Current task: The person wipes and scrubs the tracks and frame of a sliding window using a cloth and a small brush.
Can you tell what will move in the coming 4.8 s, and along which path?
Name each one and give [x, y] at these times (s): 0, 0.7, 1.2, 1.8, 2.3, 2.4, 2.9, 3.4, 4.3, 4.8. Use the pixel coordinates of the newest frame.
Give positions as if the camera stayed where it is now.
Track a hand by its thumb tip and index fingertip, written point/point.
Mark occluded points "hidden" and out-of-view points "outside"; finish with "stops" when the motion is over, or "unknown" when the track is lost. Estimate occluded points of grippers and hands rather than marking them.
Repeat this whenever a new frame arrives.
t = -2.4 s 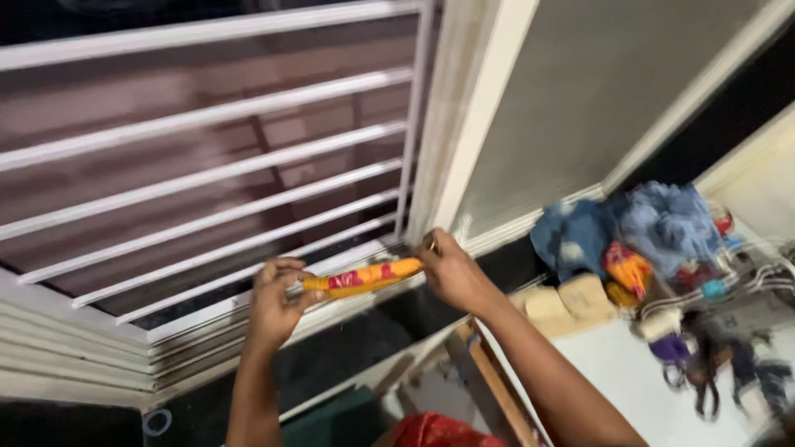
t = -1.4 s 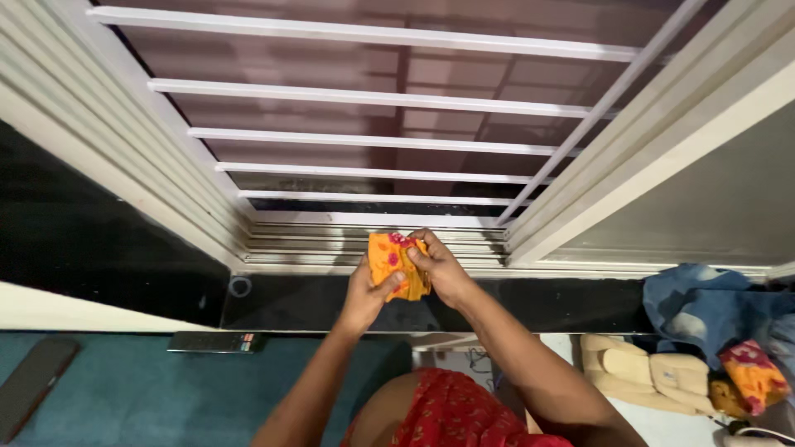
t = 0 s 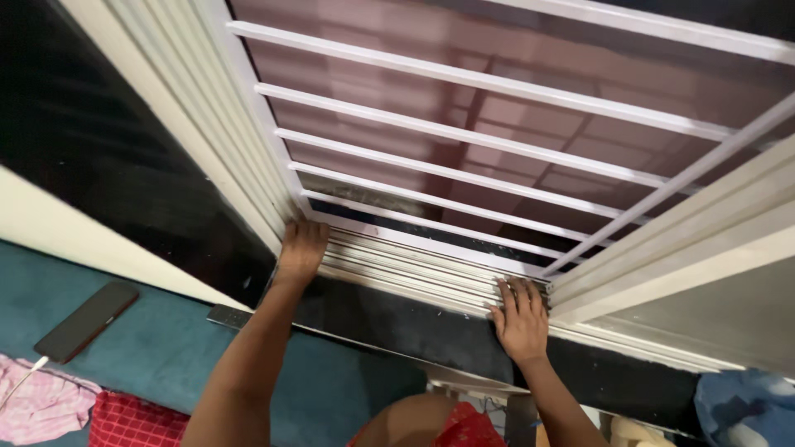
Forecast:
orange and pink patterned cloth: hidden hidden [515, 299] [455, 277] [485, 269] [495, 271] [441, 296] [434, 298] [420, 301] [386, 282]
left hand: [317, 239]/[316, 231] [333, 243]/[330, 236] [516, 300]/[514, 289] [443, 277]/[459, 268] [458, 296]/[474, 275] [421, 271]/[438, 263] [318, 230]/[327, 222] [332, 219]/[341, 209] [347, 190]/[341, 199] [346, 189]/[338, 201]
right hand: [491, 306]/[501, 281] [489, 309]/[505, 286] [500, 310]/[523, 283] [496, 303]/[511, 280] [489, 262]/[494, 258] [496, 264]/[505, 261] [405, 289]/[408, 279] [296, 259]/[298, 250] [376, 298]/[383, 285] [387, 294]/[372, 284]

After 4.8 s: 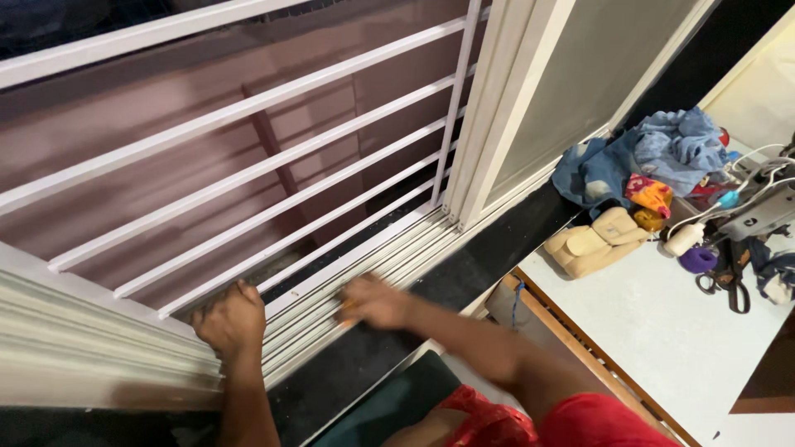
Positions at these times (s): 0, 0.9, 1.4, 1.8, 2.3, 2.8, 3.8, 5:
orange and pink patterned cloth: [348, 309] [354, 306] [357, 305] [412, 221] hidden hidden hidden hidden
left hand: [237, 282]/[239, 300] [239, 277]/[243, 303] [235, 280]/[238, 304] [232, 280]/[238, 311] [233, 281]/[235, 303] [233, 280]/[235, 304] [234, 278]/[233, 297] [252, 282]/[258, 297]
right hand: [358, 316]/[340, 322] [312, 347]/[308, 334] [370, 309]/[356, 311] [424, 226]/[412, 218] [355, 263]/[354, 251] [316, 303]/[304, 293] [223, 386]/[212, 367] [249, 364]/[244, 357]

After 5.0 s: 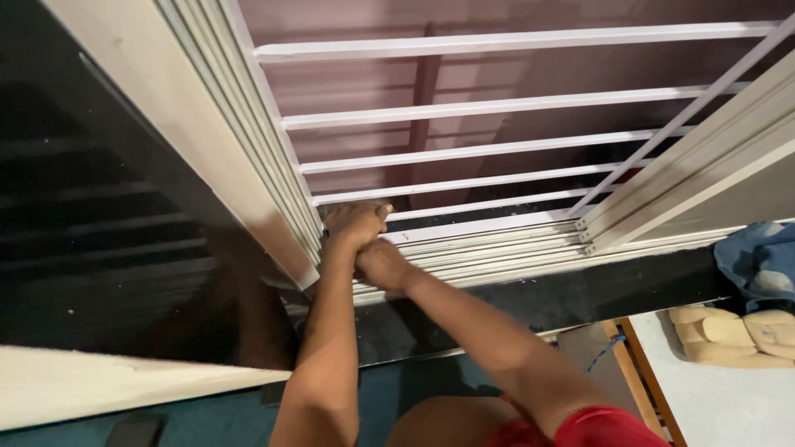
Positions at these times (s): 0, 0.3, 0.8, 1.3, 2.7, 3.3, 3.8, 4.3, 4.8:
left hand: [388, 208]/[383, 223] [386, 205]/[380, 223] [389, 205]/[382, 228] [390, 206]/[383, 212] [392, 207]/[384, 208] [379, 253]/[377, 246] [370, 314]/[371, 311] [373, 306]/[371, 304] [374, 305]/[374, 302]
right hand: [356, 274]/[354, 267] [369, 276]/[369, 272] [344, 283]/[335, 268] [330, 281]/[324, 257] [365, 280]/[359, 273] [336, 266]/[330, 251] [334, 280]/[324, 267] [331, 271]/[327, 255] [331, 269]/[325, 253]

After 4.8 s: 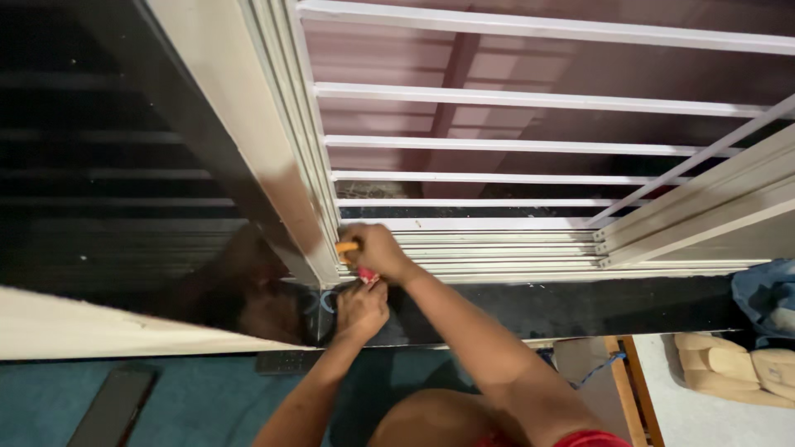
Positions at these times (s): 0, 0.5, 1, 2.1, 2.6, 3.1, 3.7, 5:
orange and pink patterned cloth: [352, 253] [361, 255] [332, 274] [363, 266] [356, 269] [352, 266] [330, 272] [362, 274]
right hand: [346, 255]/[342, 239] [369, 255]/[362, 237] [340, 277]/[333, 269] [367, 266]/[366, 262] [364, 278]/[366, 252] [353, 268]/[351, 257] [333, 275]/[328, 266] [379, 278]/[369, 269]

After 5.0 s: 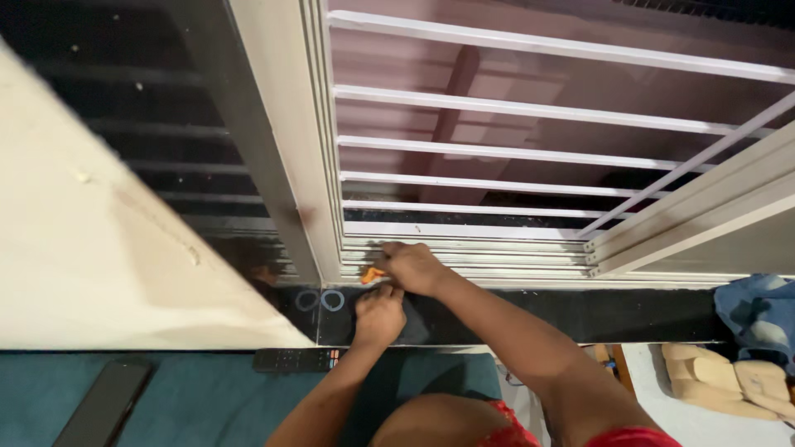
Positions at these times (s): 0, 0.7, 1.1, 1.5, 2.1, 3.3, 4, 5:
orange and pink patterned cloth: [373, 273] [348, 277] [393, 276] [348, 276] [426, 230] [368, 255] [347, 253] [351, 262]
left hand: [395, 302]/[397, 294] [364, 304]/[355, 285] [368, 311]/[369, 304] [373, 309]/[372, 302] [373, 312]/[374, 305] [376, 311]/[376, 304] [372, 307]/[373, 302] [383, 308]/[384, 290]
right hand: [390, 278]/[380, 269] [352, 278]/[347, 269] [408, 284]/[392, 267] [361, 281]/[351, 269] [425, 233]/[424, 229] [373, 270]/[371, 245] [345, 259]/[345, 244] [363, 266]/[350, 255]

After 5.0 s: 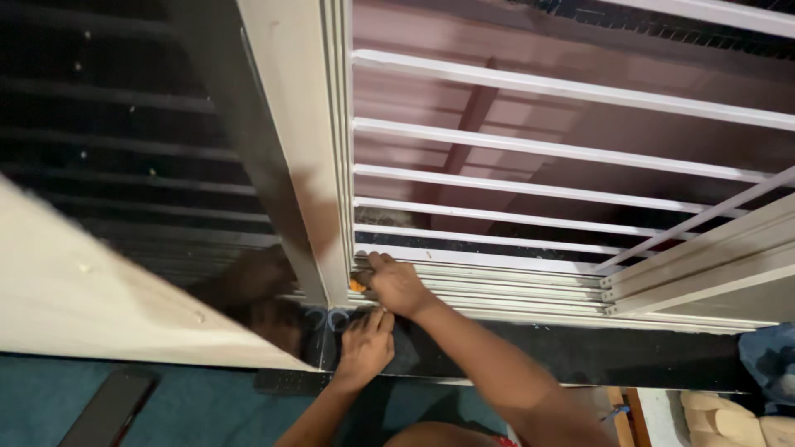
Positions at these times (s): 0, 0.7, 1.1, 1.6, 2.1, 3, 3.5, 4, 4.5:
orange and pink patterned cloth: [358, 284] [400, 286] [402, 281] [401, 283] [408, 283] hidden hidden hidden hidden
right hand: [370, 289]/[357, 277] [397, 294]/[405, 277] [402, 284]/[408, 274] [408, 308]/[407, 279] [418, 288]/[416, 277] [409, 295]/[406, 282] [378, 276]/[373, 260] [369, 285]/[364, 260] [364, 285]/[367, 274]

